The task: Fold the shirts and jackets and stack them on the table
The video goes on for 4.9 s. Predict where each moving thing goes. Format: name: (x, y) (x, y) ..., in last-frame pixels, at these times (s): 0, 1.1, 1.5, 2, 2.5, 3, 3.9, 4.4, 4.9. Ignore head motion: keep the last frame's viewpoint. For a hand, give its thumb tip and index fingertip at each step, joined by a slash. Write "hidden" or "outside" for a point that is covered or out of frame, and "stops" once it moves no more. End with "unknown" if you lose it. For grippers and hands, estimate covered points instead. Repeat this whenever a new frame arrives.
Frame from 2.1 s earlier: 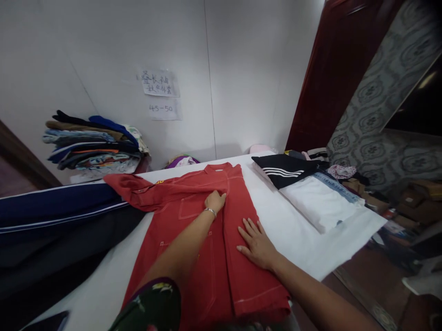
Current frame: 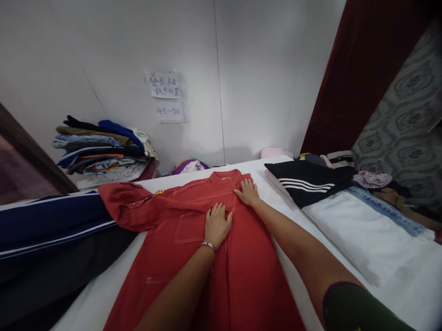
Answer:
red button-up jacket: (211, 250) (207, 269) (208, 272) (208, 280) (208, 283) (206, 285) (208, 272) (205, 270) (207, 281)
left hand: (230, 213)/(227, 206) (233, 214)/(227, 203) (247, 254)/(245, 233) (250, 269)/(250, 249) (253, 282)/(252, 259) (244, 321)/(249, 305) (144, 210)/(132, 209) unknown
right hand: (235, 189)/(242, 182) outside/(263, 292) outside/(273, 294) outside/(293, 307) outside (240, 259)/(244, 235) (240, 261)/(243, 240) stops

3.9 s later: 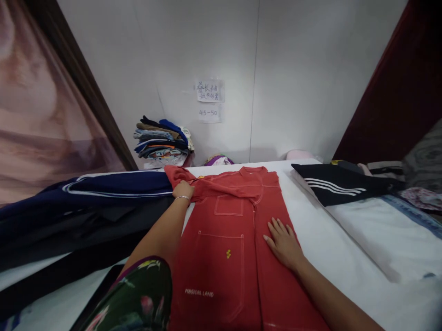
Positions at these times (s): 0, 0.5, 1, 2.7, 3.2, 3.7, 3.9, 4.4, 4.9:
right hand: (264, 236)/(267, 223) (263, 235)/(266, 222) (263, 234)/(266, 221) (279, 221)/(279, 207) (285, 220)/(284, 209) (284, 220)/(282, 209) (282, 219)/(281, 208) (281, 259)/(289, 228) (289, 278)/(283, 248)

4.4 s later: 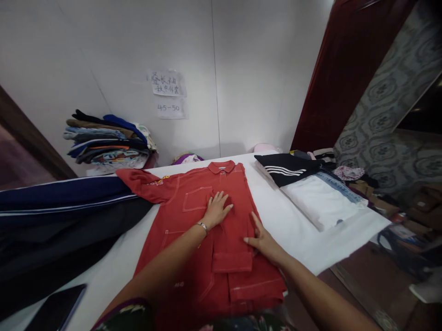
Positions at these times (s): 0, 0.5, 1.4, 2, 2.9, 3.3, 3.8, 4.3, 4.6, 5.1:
left hand: (231, 205)/(228, 195) (222, 206)/(221, 203) unknown
right hand: (244, 237)/(252, 211) (251, 251)/(248, 229) (225, 200)/(230, 193) (229, 179)/(234, 172) (236, 209)/(239, 200) (247, 252)/(247, 234) (234, 278)/(232, 248) (232, 264)/(229, 241) (231, 271)/(226, 248) (236, 271)/(228, 249)

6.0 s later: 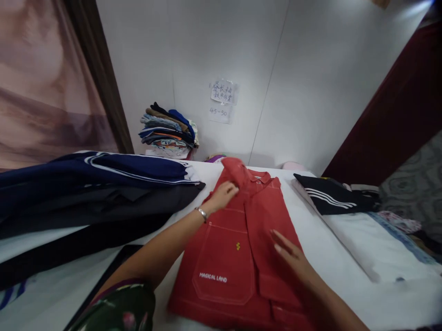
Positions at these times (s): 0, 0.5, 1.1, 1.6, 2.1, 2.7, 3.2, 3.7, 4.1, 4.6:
red button-up jacket: (244, 239) (245, 242) (246, 244) (251, 246) (269, 244) (272, 244) (269, 242) (266, 240) stops
left hand: (235, 191)/(234, 195) (216, 235)/(219, 227) (197, 242)/(191, 228) (209, 242)/(210, 228) (265, 260)/(265, 246) (240, 215)/(251, 223) (250, 234)/(253, 232) (247, 246)/(244, 246) (246, 249)/(236, 251) (242, 248)/(233, 241)
right hand: (276, 246)/(271, 230) (276, 222)/(273, 225) (281, 226)/(281, 222) (295, 185)/(296, 187) (321, 152)/(318, 160) (265, 225)/(262, 226) (252, 224)/(244, 216) (249, 224)/(249, 213) (246, 205)/(246, 195) (247, 203)/(247, 195)

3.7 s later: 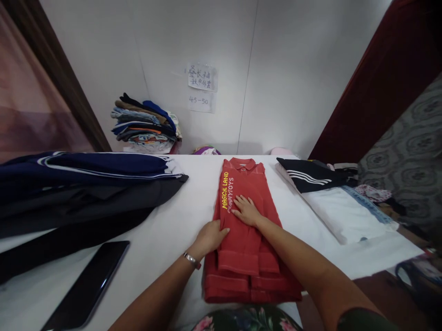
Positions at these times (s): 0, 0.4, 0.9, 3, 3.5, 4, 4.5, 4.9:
red button-up jacket: (247, 222) (247, 225) (246, 224) (207, 227) (227, 231) (226, 231) (229, 232) (231, 233)
left hand: (229, 230)/(227, 230) (228, 233)/(218, 236) (224, 233)/(215, 228) (160, 227)/(170, 221) (185, 208)/(193, 205) (187, 205)/(190, 203) (196, 204)/(203, 192) (208, 216)/(210, 207)
right hand: (231, 211)/(232, 200) (227, 193)/(228, 184) (230, 191)/(230, 184) (269, 182)/(273, 185) (315, 207)/(320, 208) (318, 208)/(321, 213) (322, 224)/(326, 219) (270, 221)/(271, 206)

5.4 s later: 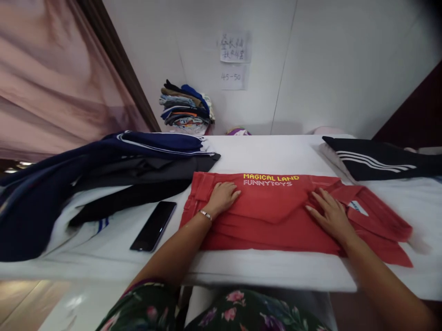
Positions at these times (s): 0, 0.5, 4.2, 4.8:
red button-up jacket: (280, 214) (279, 215) (262, 208) (261, 208)
left hand: (238, 191)/(237, 189) (205, 178)/(195, 171) (212, 206)/(214, 199) (219, 200)/(226, 192)
right hand: (309, 208)/(310, 193) (278, 210)/(276, 194) (380, 232)/(366, 216) (320, 184)/(311, 178)

